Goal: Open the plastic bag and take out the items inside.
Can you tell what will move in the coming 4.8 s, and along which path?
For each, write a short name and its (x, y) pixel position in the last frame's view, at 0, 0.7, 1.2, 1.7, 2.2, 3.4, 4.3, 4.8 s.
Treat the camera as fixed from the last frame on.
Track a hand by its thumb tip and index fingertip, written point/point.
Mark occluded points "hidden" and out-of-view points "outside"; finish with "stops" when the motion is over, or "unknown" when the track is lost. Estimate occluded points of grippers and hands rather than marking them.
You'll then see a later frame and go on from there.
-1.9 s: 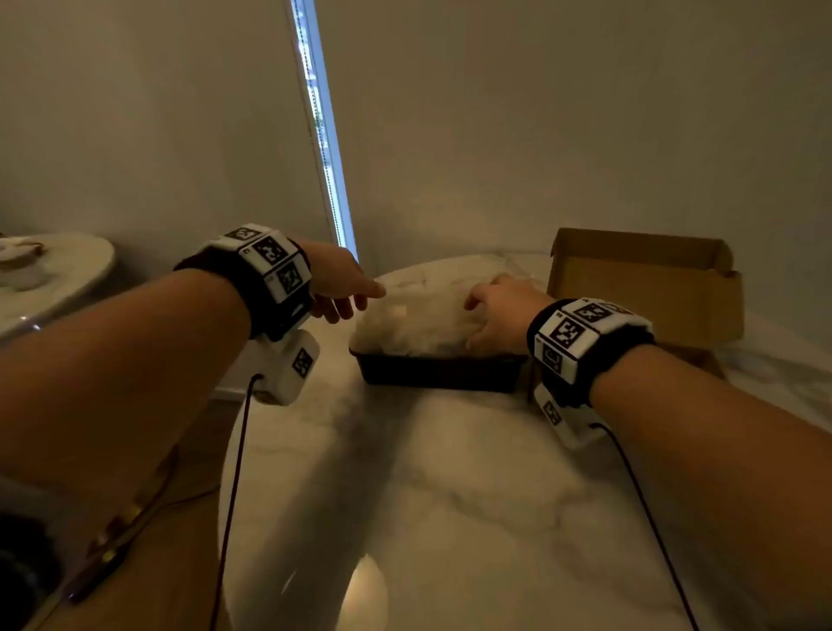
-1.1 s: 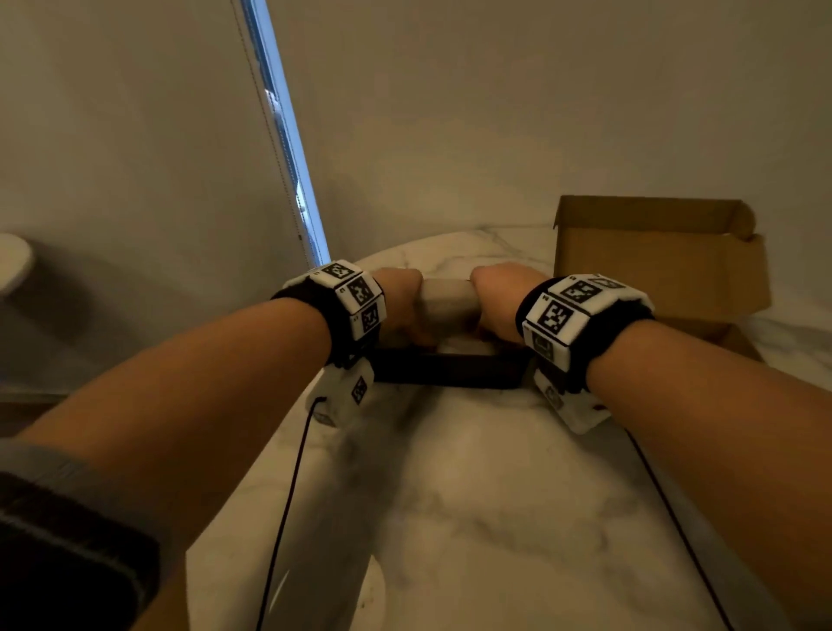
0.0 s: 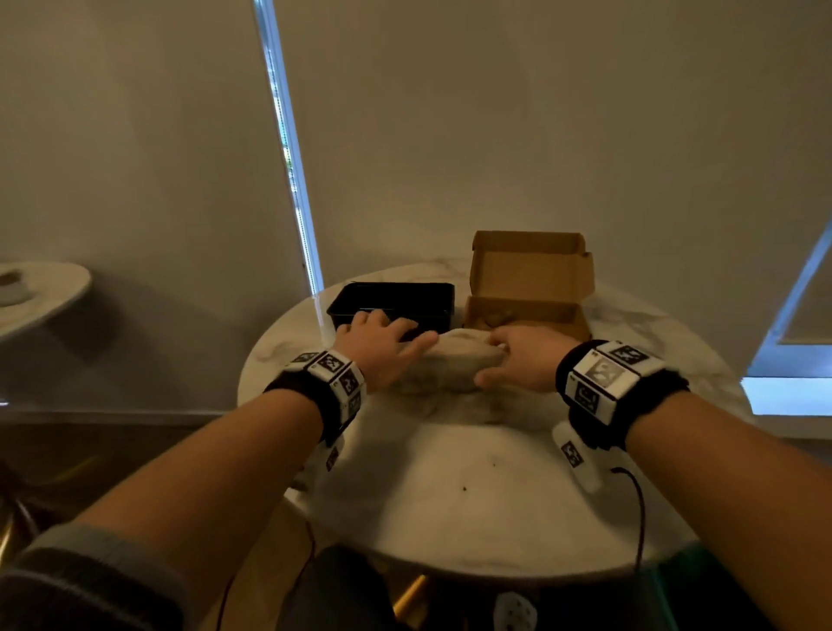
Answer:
translucent plastic bag of tea bags: (449, 368) (433, 342) (423, 349) (423, 346) (426, 340) (433, 354) (413, 348) (419, 356)
left hand: (431, 334)/(414, 324) (397, 291)/(376, 279) (416, 314)/(405, 278) (412, 287)/(414, 290) (376, 265)/(375, 274) (413, 336)/(414, 327) (352, 302)/(361, 289) (398, 304)/(401, 323)
right hand: (472, 374)/(483, 346) (458, 381)/(461, 383) (412, 284)/(411, 284) (410, 284)/(418, 286) (476, 313)/(489, 314) (459, 316)/(460, 313) (459, 336)/(458, 340) (441, 381)/(458, 351)

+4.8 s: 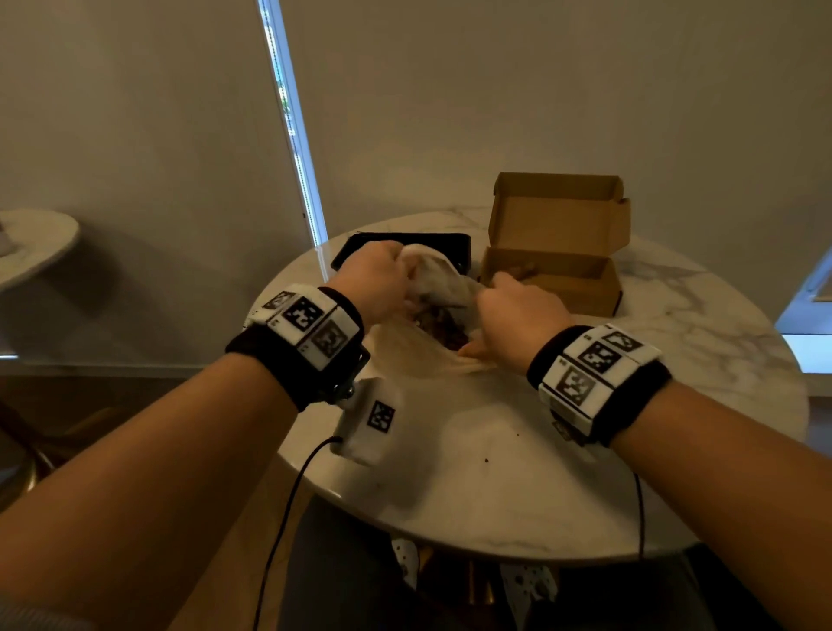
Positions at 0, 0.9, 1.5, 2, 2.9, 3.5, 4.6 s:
translucent plastic bag of tea bags: (435, 315) (470, 289) (469, 298) (452, 319) (455, 317) (457, 290) (452, 319)
left hand: (412, 257)/(415, 279) (410, 257)/(431, 259) (444, 286)/(446, 280) (416, 264)/(440, 286) (418, 303)/(403, 300) (407, 267)/(431, 277) (425, 268)/(427, 285)
right hand: (460, 343)/(479, 310) (532, 283)/(519, 264) (514, 270)/(486, 272) (475, 282)/(471, 290) (503, 303)/(507, 290) (509, 258)/(477, 256) (480, 284)/(468, 289)

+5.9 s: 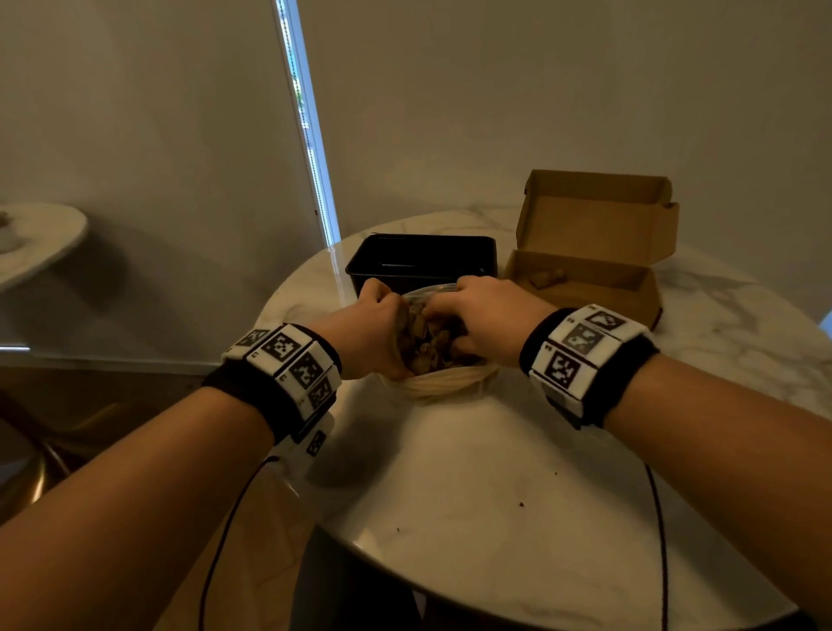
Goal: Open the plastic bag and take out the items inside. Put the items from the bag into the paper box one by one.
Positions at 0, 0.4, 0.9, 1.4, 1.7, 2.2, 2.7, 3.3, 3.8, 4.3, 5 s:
translucent plastic bag of tea bags: (435, 346) (436, 345) (413, 318) stops
bunch of brown tea bags: (442, 332) (458, 270) (499, 191) (520, 265) (520, 306) (519, 318) (471, 309) (507, 325) hidden hidden (497, 258)
brown tea bag with string: hidden hidden hidden hidden hidden hidden (564, 250) (554, 275) (539, 318) (554, 303) (537, 262)
left hand: (412, 376)/(400, 304) (418, 314)/(400, 294) (427, 231)/(454, 259) (457, 250)/(546, 272) (515, 269)/(562, 281) (526, 277)/(549, 280) (477, 278)/(487, 273) (536, 281)/(539, 278) (544, 300)/(529, 305) (548, 286)/(554, 287) (535, 248)/(526, 249)
right hand: (448, 341)/(422, 307) (465, 276)/(456, 262) (497, 199)/(495, 183) (524, 275)/(510, 257) (520, 316)/(517, 271) (533, 297)/(530, 248) (583, 241)/(574, 242) (558, 284)/(566, 278) (549, 301)/(525, 288) (565, 258)/(556, 266) (588, 222)/(583, 226)

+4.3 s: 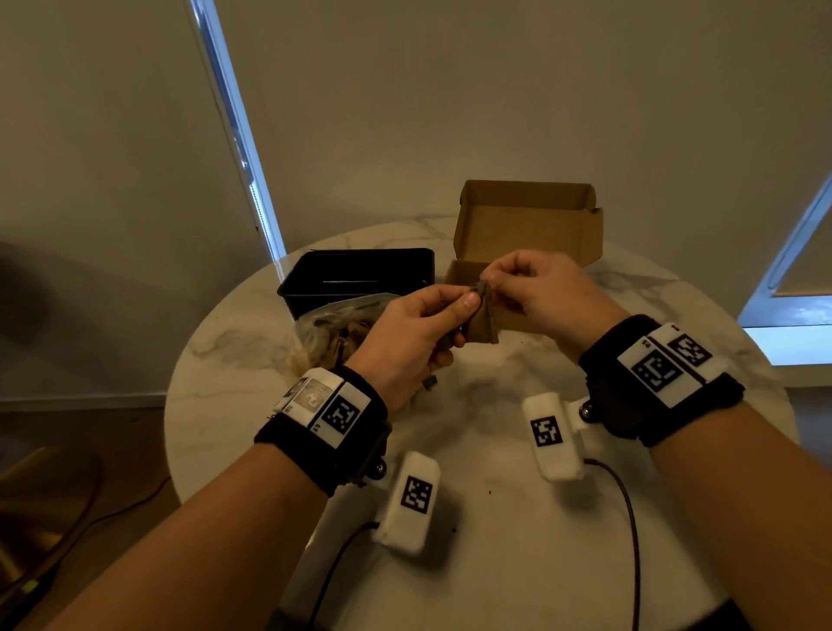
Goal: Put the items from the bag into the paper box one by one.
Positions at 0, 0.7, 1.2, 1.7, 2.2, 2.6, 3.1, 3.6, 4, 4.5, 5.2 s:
open brown paper box: (526, 247) (526, 247) (526, 247) (526, 247) (526, 247) (526, 247) (526, 247) (524, 255) (515, 274) stops
bunch of brown tea bags: hidden (422, 274) (465, 287) (430, 272) (441, 279) (450, 285) (444, 290) (440, 297) (438, 297) (446, 293) (445, 296)
brown tea bag with string: (480, 316) (461, 276) (512, 290) (466, 263) (505, 310) (489, 286) (486, 288) (482, 308) (487, 298) (462, 297) (472, 310)
left hand: (471, 301)/(479, 300) (459, 262)/(451, 263) (502, 284)/(496, 261) (451, 258)/(455, 253) (497, 292)/(503, 292) (475, 274)/(483, 267) (472, 272)/(470, 276) (430, 261)/(449, 260) (428, 256)/(447, 259) (432, 255)/(453, 264) (433, 254)/(455, 263)
right hand: (487, 271)/(480, 279) (505, 234)/(501, 238) (502, 245)/(497, 248) (504, 252)/(495, 250) (505, 256)/(492, 249) (508, 267)/(499, 264) (488, 281)/(482, 281) (482, 305)/(486, 310) (484, 282)/(485, 283) (457, 304)/(467, 304) (497, 302)/(502, 297)

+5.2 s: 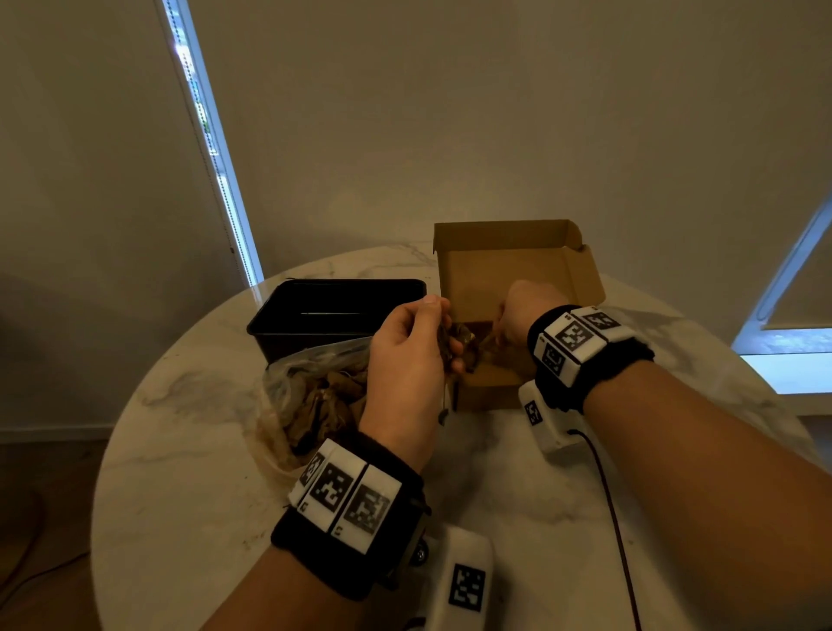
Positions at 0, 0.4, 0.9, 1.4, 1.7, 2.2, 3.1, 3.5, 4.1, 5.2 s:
bunch of brown tea bags: (445, 343) (446, 347) (443, 344) (445, 343) (440, 352) hidden hidden hidden hidden (429, 333)
brown tea bag with string: hidden hidden hidden hidden hidden (470, 333) (457, 324) (513, 351) (470, 335) (478, 333)
left hand: (431, 295)/(455, 305) (432, 295)/(456, 307) (427, 292)/(453, 306) (431, 314)/(440, 296) (425, 316)/(419, 289) (458, 315)/(455, 303) (435, 312)/(440, 301) (503, 336)/(502, 325) (452, 316)/(458, 306) (463, 314)/(454, 297)
right hand: (497, 342)/(502, 336) (467, 348)/(472, 346) (459, 346)/(472, 345) (462, 291)/(465, 305) (422, 321)/(442, 336) (467, 313)/(469, 320) (492, 296)/(499, 318) (495, 289)/(495, 310) (500, 287)/(487, 290) (479, 316)/(466, 313)

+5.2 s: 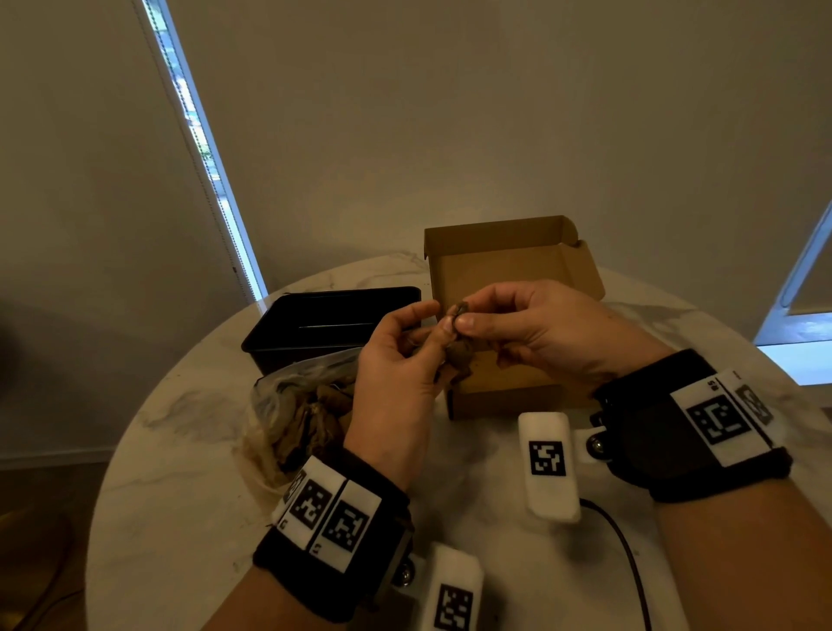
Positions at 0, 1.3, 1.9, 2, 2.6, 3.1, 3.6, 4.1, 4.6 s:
brown tea bag with string: (458, 338) (457, 367) (462, 378) stops
brown tea bag with string: hidden hidden hidden hidden (445, 330) (449, 330) (456, 327) (471, 323) (446, 340)
left hand: (446, 320)/(437, 303) (389, 311)/(403, 297) (386, 311)/(404, 295) (386, 310)/(404, 293) (404, 297)/(424, 285) (441, 322)/(434, 310) (447, 317)/(437, 308) (464, 321)/(467, 307) (441, 315)/(439, 314)
right hand: (460, 320)/(449, 318) (459, 350)/(455, 352) (462, 292)/(459, 304) (430, 287)/(434, 308) (452, 310)/(455, 321) (463, 300)/(455, 313) (461, 308)/(454, 313) (461, 312)/(456, 318) (467, 275)/(454, 274)

